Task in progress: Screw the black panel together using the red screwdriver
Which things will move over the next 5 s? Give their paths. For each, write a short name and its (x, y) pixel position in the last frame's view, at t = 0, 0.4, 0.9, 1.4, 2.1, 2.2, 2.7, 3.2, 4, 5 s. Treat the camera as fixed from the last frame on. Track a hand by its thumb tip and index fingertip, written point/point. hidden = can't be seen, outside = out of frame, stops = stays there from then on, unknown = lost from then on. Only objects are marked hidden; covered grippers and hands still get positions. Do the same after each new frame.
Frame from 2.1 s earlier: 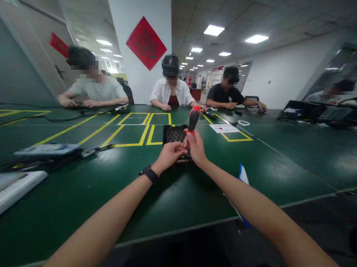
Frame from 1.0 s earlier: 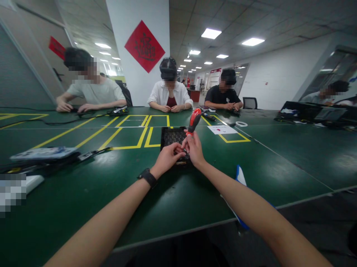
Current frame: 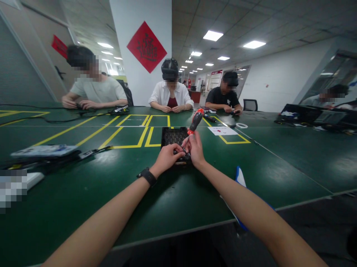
right hand: (193, 134)/(188, 131) (193, 134)/(188, 132) (190, 135)/(185, 133) (185, 138)/(182, 136) (185, 137)/(184, 137) (185, 138)/(185, 137) (186, 137)/(182, 135) (186, 137)/(183, 136) (182, 140)/(183, 138) (187, 136)/(185, 133)

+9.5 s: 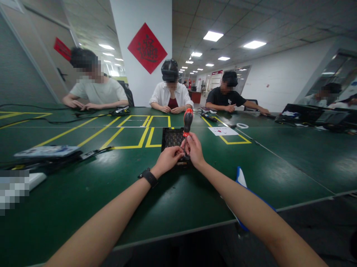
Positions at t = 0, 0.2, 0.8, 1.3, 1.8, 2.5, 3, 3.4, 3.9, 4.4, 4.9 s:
red and black screwdriver: (187, 129) (188, 129) (191, 129) (190, 130) (191, 130) (191, 129) (206, 134) (202, 135) (202, 136) (199, 135) (199, 135)
left hand: (184, 154)/(183, 155) (185, 154)/(183, 155) (183, 154)/(183, 154) (185, 154)/(182, 155) (184, 153)/(183, 154) (185, 154)/(185, 155) (164, 149)/(161, 151) (162, 149)/(161, 148) (159, 149)/(162, 146) (176, 151)/(176, 144) (176, 148)/(175, 146)
right hand: (190, 136)/(185, 134) (190, 136)/(185, 135) (190, 136)/(186, 132) (189, 137)/(186, 134) (190, 136)/(186, 132) (190, 136)/(187, 134) (200, 134)/(201, 134) (196, 136)/(197, 136) (197, 137)/(196, 138) (196, 134)/(196, 135) (195, 134)/(196, 136)

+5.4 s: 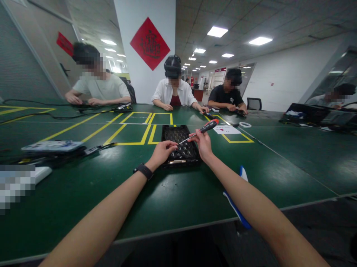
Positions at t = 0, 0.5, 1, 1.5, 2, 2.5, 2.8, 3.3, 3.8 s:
left hand: (178, 147)/(178, 146) (178, 149)/(178, 147) (179, 143)/(182, 150) (182, 146)/(184, 157) (183, 147)/(184, 158) stops
right hand: (198, 130)/(198, 132) (196, 130)/(196, 131) (198, 131)/(199, 132) (192, 135)/(192, 136) stops

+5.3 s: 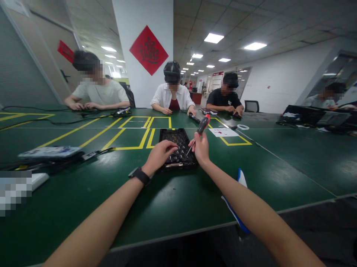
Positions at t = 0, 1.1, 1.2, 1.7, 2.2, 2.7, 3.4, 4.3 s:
red and black screwdriver: (200, 131) (191, 131) stops
left hand: (177, 150)/(177, 148) (184, 155)/(183, 157) (184, 155)/(182, 155) (182, 155)/(183, 156) (183, 156)/(184, 157) (182, 155)/(183, 157) (185, 156)/(183, 157) (185, 157)/(184, 156)
right hand: (197, 133)/(196, 134) (189, 137)/(184, 135) stops

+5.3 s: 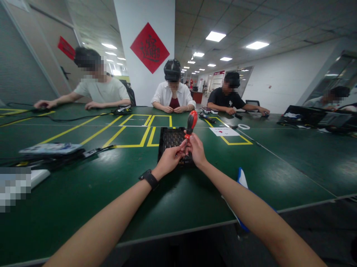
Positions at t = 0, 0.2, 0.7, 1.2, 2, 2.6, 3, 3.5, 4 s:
left hand: (185, 153)/(186, 154) (186, 155)/(186, 154) (184, 153)/(185, 154) (184, 154)/(186, 145) (184, 154)/(186, 142) (187, 156)/(183, 155) (187, 153)/(187, 152) (185, 154)/(186, 153) (187, 156)/(183, 155)

